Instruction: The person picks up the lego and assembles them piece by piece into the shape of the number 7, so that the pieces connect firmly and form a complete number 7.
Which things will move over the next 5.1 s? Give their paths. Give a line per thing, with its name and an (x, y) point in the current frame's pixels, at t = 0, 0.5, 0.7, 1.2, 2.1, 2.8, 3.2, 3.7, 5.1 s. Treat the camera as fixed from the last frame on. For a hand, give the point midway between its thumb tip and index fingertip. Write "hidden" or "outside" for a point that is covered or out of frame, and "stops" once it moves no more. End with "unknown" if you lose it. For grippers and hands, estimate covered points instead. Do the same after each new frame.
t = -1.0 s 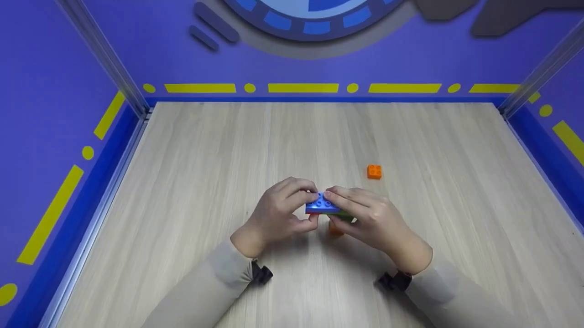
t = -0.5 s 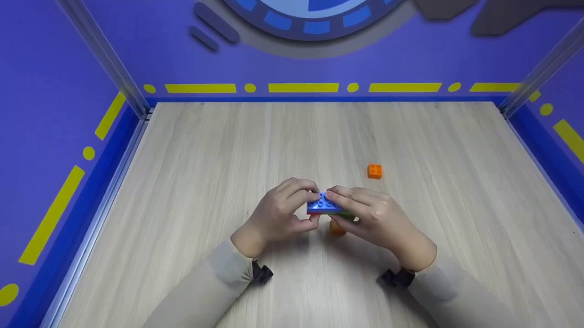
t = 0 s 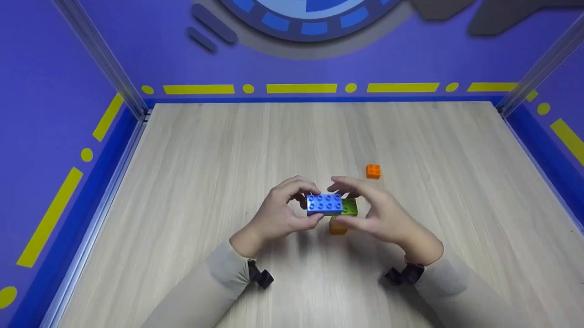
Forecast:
multicolored lego assembly: (333, 210) (334, 208) (333, 208) (328, 201) stops
small orange lego brick: (373, 171) (373, 171) (372, 170) (374, 172) (356, 177) (344, 190) stops
left hand: (324, 209) (323, 209) (323, 208) (318, 201) stops
right hand: (339, 200) (377, 166) (381, 168) (379, 176) (360, 181) (349, 194) (347, 194) (343, 194) (340, 195)

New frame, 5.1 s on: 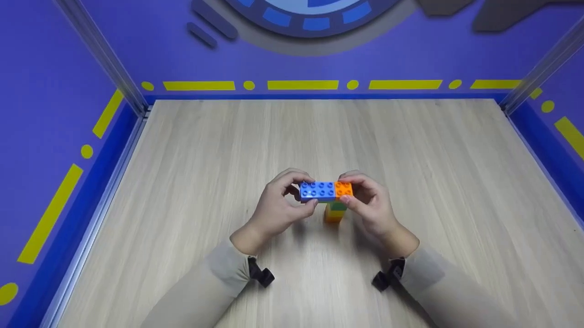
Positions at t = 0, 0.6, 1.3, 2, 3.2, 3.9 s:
multicolored lego assembly: (328, 198) (329, 197) (330, 195) (331, 175) (325, 165) (326, 168)
small orange lego brick: (344, 190) (343, 190) (343, 186) (340, 165) (331, 157) (331, 160)
left hand: (319, 197) (316, 200) (315, 196) (309, 174) (304, 165) (304, 168)
right hand: (341, 194) (342, 194) (347, 191) (348, 174) (340, 165) (339, 168)

